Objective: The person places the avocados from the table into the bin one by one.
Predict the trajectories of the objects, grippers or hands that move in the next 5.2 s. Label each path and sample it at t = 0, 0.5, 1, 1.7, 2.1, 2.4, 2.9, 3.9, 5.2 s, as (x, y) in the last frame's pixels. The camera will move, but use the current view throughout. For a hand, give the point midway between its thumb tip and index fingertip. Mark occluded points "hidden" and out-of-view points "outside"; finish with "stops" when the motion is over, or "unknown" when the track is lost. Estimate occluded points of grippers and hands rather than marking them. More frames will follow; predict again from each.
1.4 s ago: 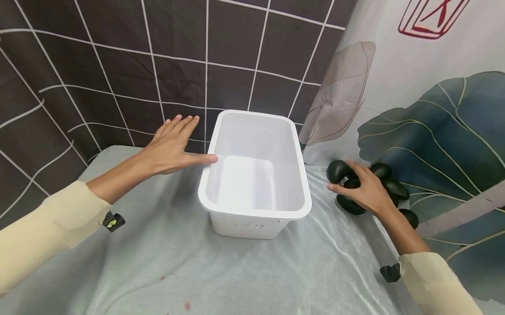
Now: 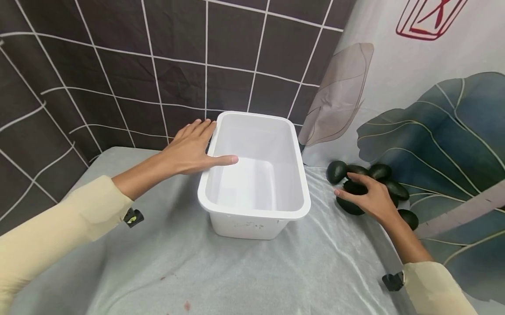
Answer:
dark green avocado: (350, 204) (350, 204) (350, 204) (350, 204) (351, 203) (351, 203) (350, 201) (347, 197) (343, 196)
right hand: (348, 182) (350, 186) (352, 189) (353, 193) (354, 196) (355, 198) (353, 203) (348, 199) (346, 198)

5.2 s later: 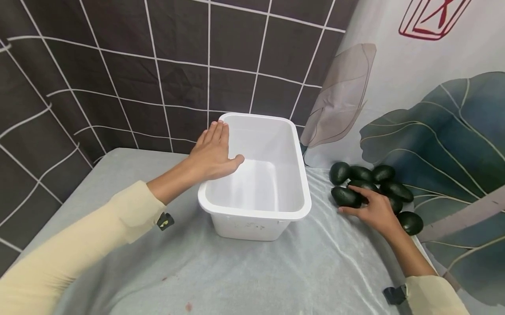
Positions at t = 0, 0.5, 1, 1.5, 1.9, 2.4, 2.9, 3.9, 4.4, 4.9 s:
dark green avocado: (346, 197) (347, 194) (349, 189) (347, 183) (344, 178) (339, 174) (339, 170) (332, 154) (329, 148) (326, 148)
right hand: (349, 199) (350, 196) (352, 189) (348, 184) (346, 180) (341, 176) (341, 172) (334, 157) (330, 151) (328, 151)

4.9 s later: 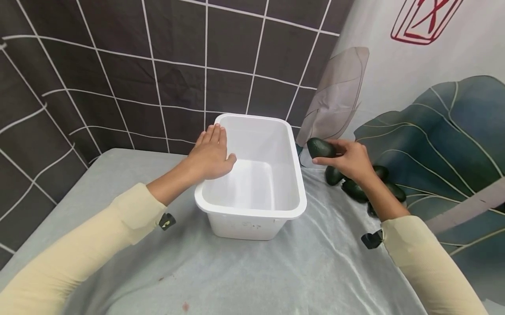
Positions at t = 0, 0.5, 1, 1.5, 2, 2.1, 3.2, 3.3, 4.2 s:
dark green avocado: (321, 149) (317, 149) (316, 144) (316, 136) (313, 132) (312, 130) (298, 121) (297, 121) (280, 121)
right hand: (323, 151) (320, 152) (319, 146) (318, 139) (314, 135) (312, 133) (302, 124) (300, 123) (282, 123)

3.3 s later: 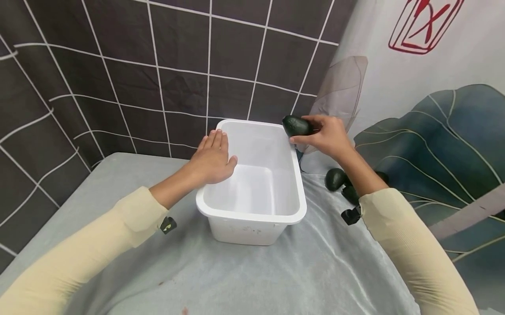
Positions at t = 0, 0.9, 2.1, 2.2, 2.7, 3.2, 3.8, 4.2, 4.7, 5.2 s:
dark green avocado: (297, 127) (280, 127) (239, 193) stops
right hand: (301, 128) (282, 128) (280, 132) (281, 131) (285, 132) (288, 131) (294, 134) (299, 134) (304, 141) (309, 147)

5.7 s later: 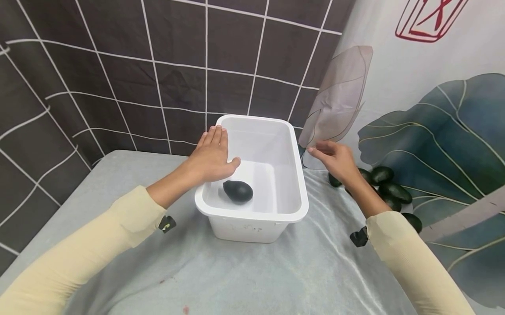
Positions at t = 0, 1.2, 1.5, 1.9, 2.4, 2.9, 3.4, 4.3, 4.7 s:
right hand: (316, 146) (329, 160) (332, 163) (337, 167) (345, 170) (348, 171) (354, 173) (365, 177) (368, 182)

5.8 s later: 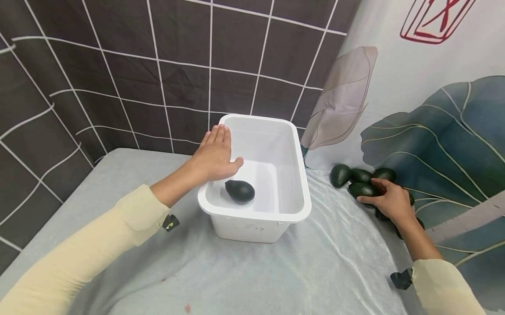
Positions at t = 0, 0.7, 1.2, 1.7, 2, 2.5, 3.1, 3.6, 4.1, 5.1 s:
dark green avocado: (362, 192) (363, 192) (361, 189) (362, 186) (362, 182) (362, 178) (359, 173) (357, 167) (351, 162) (332, 149)
right hand: (371, 188) (372, 193) (370, 189) (371, 188) (370, 185) (369, 179) (366, 174) (363, 168) (357, 161) (337, 150)

